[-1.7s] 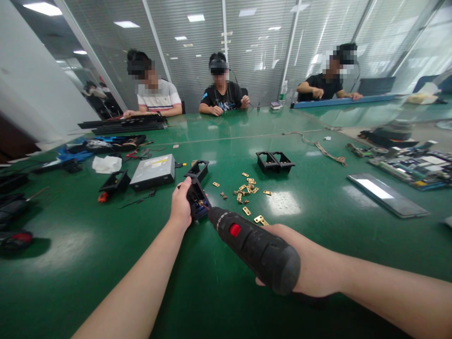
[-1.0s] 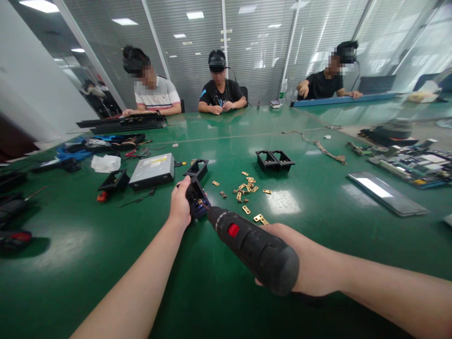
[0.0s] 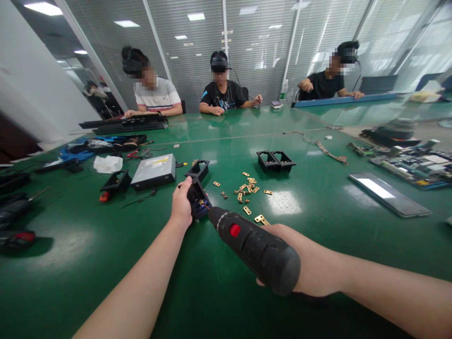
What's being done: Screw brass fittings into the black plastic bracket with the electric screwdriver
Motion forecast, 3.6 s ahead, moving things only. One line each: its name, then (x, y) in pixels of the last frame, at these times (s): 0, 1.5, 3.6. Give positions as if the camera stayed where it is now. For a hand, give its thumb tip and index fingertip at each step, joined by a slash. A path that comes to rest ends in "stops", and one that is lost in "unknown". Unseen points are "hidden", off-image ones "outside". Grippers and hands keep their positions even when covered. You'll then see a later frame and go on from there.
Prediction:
right hand: (258, 301)/(255, 267) (263, 304)/(252, 269) (262, 314)/(233, 261)

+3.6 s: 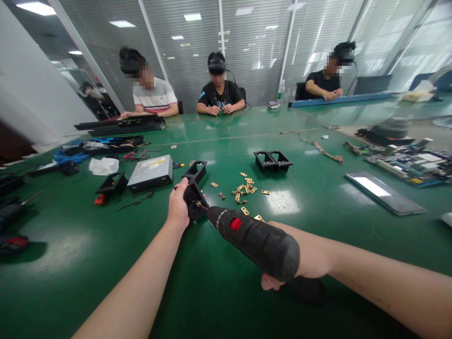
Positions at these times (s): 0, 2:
right hand: (259, 316)/(231, 262) (260, 319)/(256, 275)

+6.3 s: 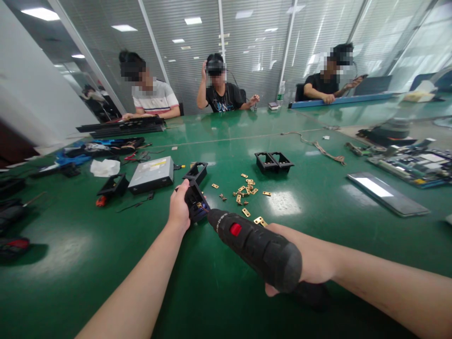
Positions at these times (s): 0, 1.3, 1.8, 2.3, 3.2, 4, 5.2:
black electric screwdriver with red switch: (256, 247) hidden hidden hidden hidden (248, 254) (253, 250)

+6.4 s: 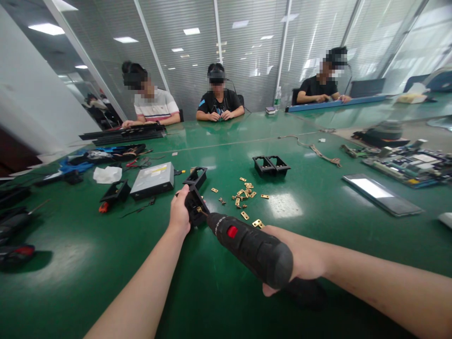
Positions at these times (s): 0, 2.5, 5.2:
right hand: (271, 333)/(263, 282) (268, 315)/(241, 271) unknown

